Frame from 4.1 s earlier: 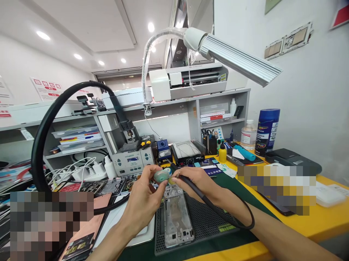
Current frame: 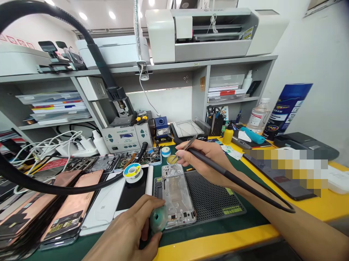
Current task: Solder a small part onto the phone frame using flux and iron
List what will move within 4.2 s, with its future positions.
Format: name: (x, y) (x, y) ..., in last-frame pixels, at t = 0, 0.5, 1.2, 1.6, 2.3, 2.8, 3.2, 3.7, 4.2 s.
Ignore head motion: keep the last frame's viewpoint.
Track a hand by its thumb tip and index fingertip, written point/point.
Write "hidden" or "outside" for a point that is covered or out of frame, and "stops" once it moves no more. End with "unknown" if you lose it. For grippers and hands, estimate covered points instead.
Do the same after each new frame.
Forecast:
black soldering iron: (210, 162) (213, 161) (211, 157) (205, 142) (199, 168) stops
metal tweezers: (187, 147) (186, 147) (171, 148) (148, 185) (151, 200) (154, 201) (155, 203) stops
left hand: (158, 230)/(166, 206) (163, 191)/(163, 183) (175, 166)/(175, 171) (159, 189)/(159, 186) (156, 206)/(164, 205) (158, 208)/(166, 207) (159, 211)/(166, 209) (160, 215)/(168, 213) (161, 216)/(169, 212)
right hand: (179, 153)/(175, 151) (178, 153)/(176, 152) (178, 156)/(175, 151) (193, 148)/(186, 150) (190, 172)/(195, 176) (186, 175)/(194, 179) (187, 177)/(195, 181) (187, 183)/(195, 184) (187, 185)/(195, 184)

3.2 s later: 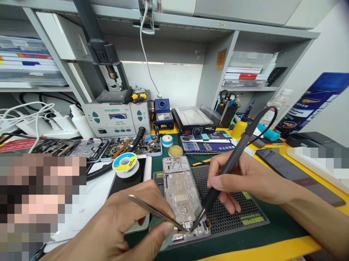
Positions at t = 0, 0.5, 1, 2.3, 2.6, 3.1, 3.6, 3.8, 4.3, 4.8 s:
black soldering iron: (225, 174) (225, 175) (225, 174) (226, 176) (226, 176) (226, 176) (228, 178) (228, 178) (230, 178) (234, 180)
metal tweezers: (158, 213) (158, 216) (159, 217) (160, 219) (160, 219) (161, 220) stops
left hand: (163, 225)/(173, 223) (165, 233)/(176, 230) (167, 233)/(178, 229) (165, 227)/(178, 232) (165, 226)/(179, 232) (165, 228)/(180, 235) (167, 227)/(183, 240) (167, 228)/(183, 237) (169, 224)/(183, 243) (169, 228)/(186, 241)
right hand: (208, 184)/(216, 188) (208, 191)/(216, 191) (208, 195)/(217, 192) (211, 196)/(216, 192) (213, 203)/(216, 194) (211, 206)/(216, 196) (213, 210)/(215, 197) (213, 210)/(215, 198) (212, 207)/(215, 198) (212, 199)/(215, 200)

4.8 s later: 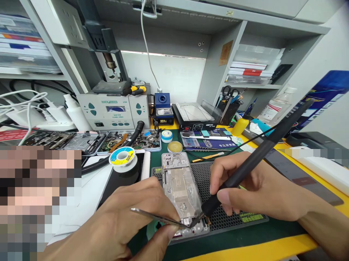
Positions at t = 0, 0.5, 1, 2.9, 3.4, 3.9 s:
black soldering iron: (238, 177) (245, 177) (246, 177) (250, 178) (253, 179) (253, 178)
metal tweezers: (160, 219) (159, 220) (159, 220) (157, 222) (157, 224) (156, 227)
left hand: (168, 225)/(187, 240) (171, 225)/(189, 232) (163, 222)/(182, 237) (171, 227)/(190, 229) unknown
right hand: (213, 196)/(217, 197) (217, 198)/(218, 200) (218, 200)/(218, 201) (222, 201)/(220, 205) (225, 202)/(220, 207) (225, 202)/(221, 206)

